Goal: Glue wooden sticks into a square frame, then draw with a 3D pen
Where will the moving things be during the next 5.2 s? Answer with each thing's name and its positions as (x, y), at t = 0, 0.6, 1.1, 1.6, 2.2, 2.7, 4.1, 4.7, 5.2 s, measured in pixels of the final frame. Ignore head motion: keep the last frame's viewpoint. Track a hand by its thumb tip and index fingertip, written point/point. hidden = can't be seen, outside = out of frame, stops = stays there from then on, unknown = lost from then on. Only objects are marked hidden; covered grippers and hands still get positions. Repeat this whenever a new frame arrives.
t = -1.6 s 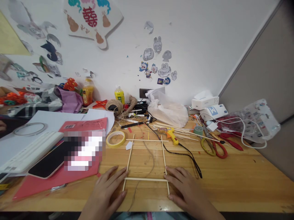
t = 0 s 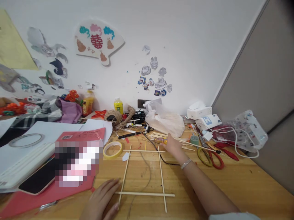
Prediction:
yellow hot glue gun: (163, 141) (181, 135) (185, 155) (186, 173) (180, 176) (179, 177) (190, 163) (192, 157) (195, 158)
thin wooden stick: (144, 194) (144, 195) (143, 197) (142, 198) (135, 204) (135, 204) (134, 204) (139, 195) (139, 196)
left hand: (116, 202)/(120, 184) (141, 203)/(145, 195) (153, 201)/(157, 195) (153, 197)/(156, 194) (151, 192)/(153, 191) (150, 192)/(153, 189) (150, 191)/(153, 190) (153, 193)/(156, 195) (152, 195)/(156, 196)
right hand: (162, 143)/(168, 137) (178, 138)/(180, 130) (184, 160)/(185, 143) (190, 177)/(187, 161) (186, 179)/(178, 166) (187, 178)/(179, 166) (191, 164)/(192, 151) (192, 164)/(193, 163) (176, 199)/(177, 209)

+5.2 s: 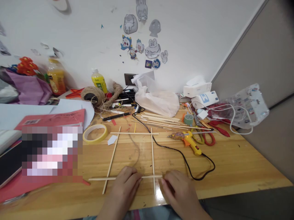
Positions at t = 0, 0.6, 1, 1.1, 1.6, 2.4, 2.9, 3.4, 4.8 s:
thin wooden stick: (126, 178) (126, 178) (126, 178) (126, 178) (126, 178) (124, 176) (124, 178) (125, 177) (128, 171)
left hand: (140, 177)/(144, 178) (140, 177)/(144, 178) (139, 177)/(143, 179) (139, 178)/(143, 179) (140, 177)/(142, 181) (140, 176)/(141, 180) (140, 175)/(141, 180) (139, 175)/(140, 182) (141, 168)/(140, 176)
right hand: (164, 179)/(165, 187) (157, 194)/(158, 197) (157, 192)/(157, 196) (157, 193)/(157, 197) (156, 190)/(155, 196) unknown

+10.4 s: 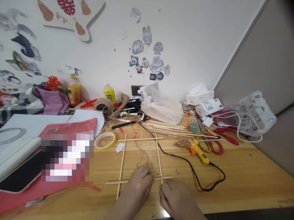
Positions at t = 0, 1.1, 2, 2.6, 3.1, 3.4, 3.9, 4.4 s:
left hand: (151, 177)/(152, 187) (150, 178)/(152, 187) (150, 178)/(152, 186) (151, 178)/(152, 184) (121, 194)/(113, 203) (117, 191)/(113, 194) (117, 191)/(114, 179) (116, 192)/(116, 177)

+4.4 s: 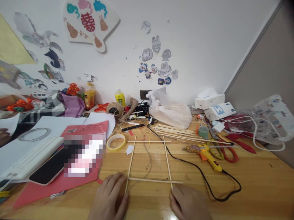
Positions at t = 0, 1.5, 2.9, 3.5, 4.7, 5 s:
yellow hot glue gun: (204, 152) hidden (146, 159) (146, 159) (196, 138) (198, 140)
left hand: (127, 192)/(127, 178) (128, 192)/(127, 178) (116, 183)/(122, 180) stops

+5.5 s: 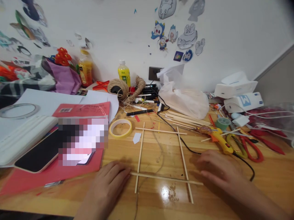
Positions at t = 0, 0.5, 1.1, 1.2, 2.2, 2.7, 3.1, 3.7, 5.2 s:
left hand: (126, 176)/(130, 172) (126, 177)/(130, 173) (128, 176)/(131, 173) (129, 176)/(131, 172) (129, 174)/(132, 173) (130, 174)/(132, 173) (130, 174)/(132, 173) (130, 175)/(132, 174) (133, 146)/(135, 147)
right hand: (201, 168)/(200, 164) (197, 179)/(189, 173) (194, 177)/(184, 165) (193, 178)/(183, 167) (193, 177)/(184, 169) (193, 177)/(183, 169) (192, 176)/(184, 169) (192, 177)/(183, 169) (188, 138)/(185, 138)

